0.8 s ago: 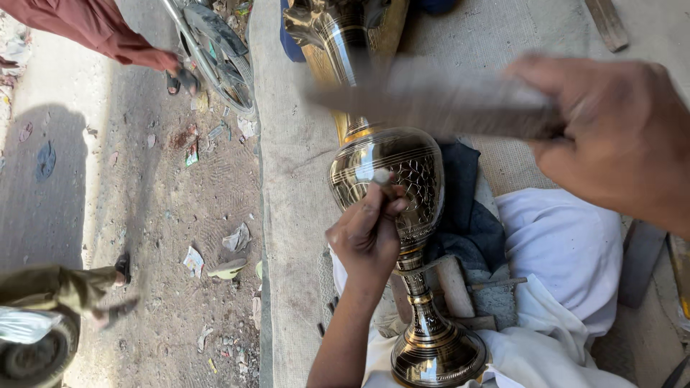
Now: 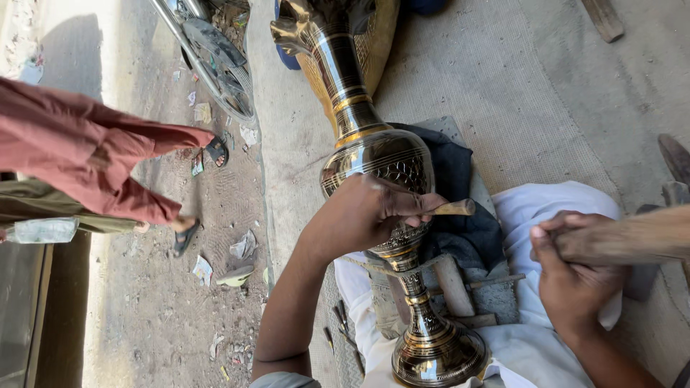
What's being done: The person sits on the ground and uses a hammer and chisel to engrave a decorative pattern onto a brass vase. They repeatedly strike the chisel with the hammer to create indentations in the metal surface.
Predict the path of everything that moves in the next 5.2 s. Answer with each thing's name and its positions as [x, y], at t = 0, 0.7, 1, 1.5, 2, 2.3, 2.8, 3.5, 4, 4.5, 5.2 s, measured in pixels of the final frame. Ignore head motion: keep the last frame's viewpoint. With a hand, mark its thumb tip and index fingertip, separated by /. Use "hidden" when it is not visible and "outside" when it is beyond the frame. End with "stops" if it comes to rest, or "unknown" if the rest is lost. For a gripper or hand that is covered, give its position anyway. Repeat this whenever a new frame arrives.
flat wooden mallet stick: [636, 239] [461, 148] [438, 151] [451, 165] [516, 166] [465, 166] [412, 163] [383, 131] [377, 110] [584, 141] [606, 234]
small metal chisel: [444, 209] [273, 171] [273, 171] [271, 171] [355, 201] [371, 200] [350, 210] [333, 212] [348, 208] [381, 203] [421, 221]
left hand: [407, 218]/[438, 206] [297, 174]/[271, 155] [296, 176]/[271, 156] [294, 179]/[275, 160] [362, 214]/[348, 183] [359, 224]/[363, 189] [356, 219]/[344, 198] [356, 216]/[319, 202] [358, 215]/[340, 195] [369, 221]/[374, 193] [378, 237]/[400, 230]
right hand: [532, 227]/[542, 229] [442, 193]/[443, 169] [422, 190]/[423, 178] [435, 195]/[443, 183] [478, 224]/[499, 195] [502, 190]/[496, 162] [480, 172]/[446, 143] [451, 150]/[406, 105] [450, 152]/[424, 111] [529, 161]/[542, 119] [525, 233]/[546, 226]

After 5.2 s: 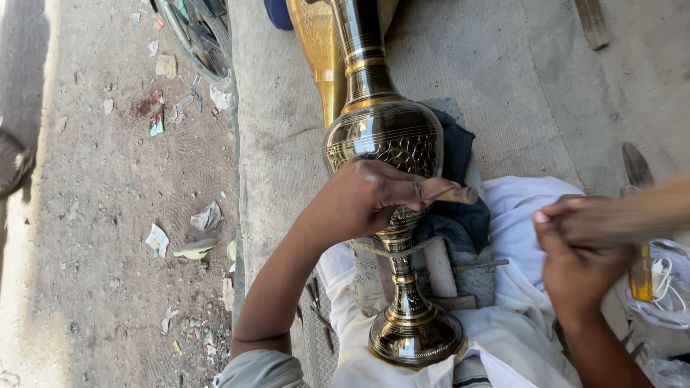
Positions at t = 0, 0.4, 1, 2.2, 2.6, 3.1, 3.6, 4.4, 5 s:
flat wooden mallet stick: [631, 221] [553, 186] [467, 130] [402, 123] [584, 93] [601, 220] [515, 186] [630, 129] [525, 192]
small metal chisel: [444, 194] [414, 161] [379, 180] [373, 183] [419, 165] [471, 196] [388, 173] [426, 182] [443, 174]
left hand: [392, 208]/[421, 202] [393, 179]/[420, 149] [379, 182]/[379, 161] [393, 182]/[375, 169] [403, 183]/[419, 154] [419, 201]/[444, 201] [405, 183]/[395, 156] [400, 197]/[424, 174] [400, 196]/[439, 178]
right hand: [543, 216]/[567, 210] [515, 223]/[533, 208] [552, 123]/[516, 80] [547, 109]/[494, 60] [575, 139]/[570, 104] [545, 221]/[561, 208] [532, 215]/[543, 192] [565, 172]/[559, 151] [526, 227]/[539, 212]

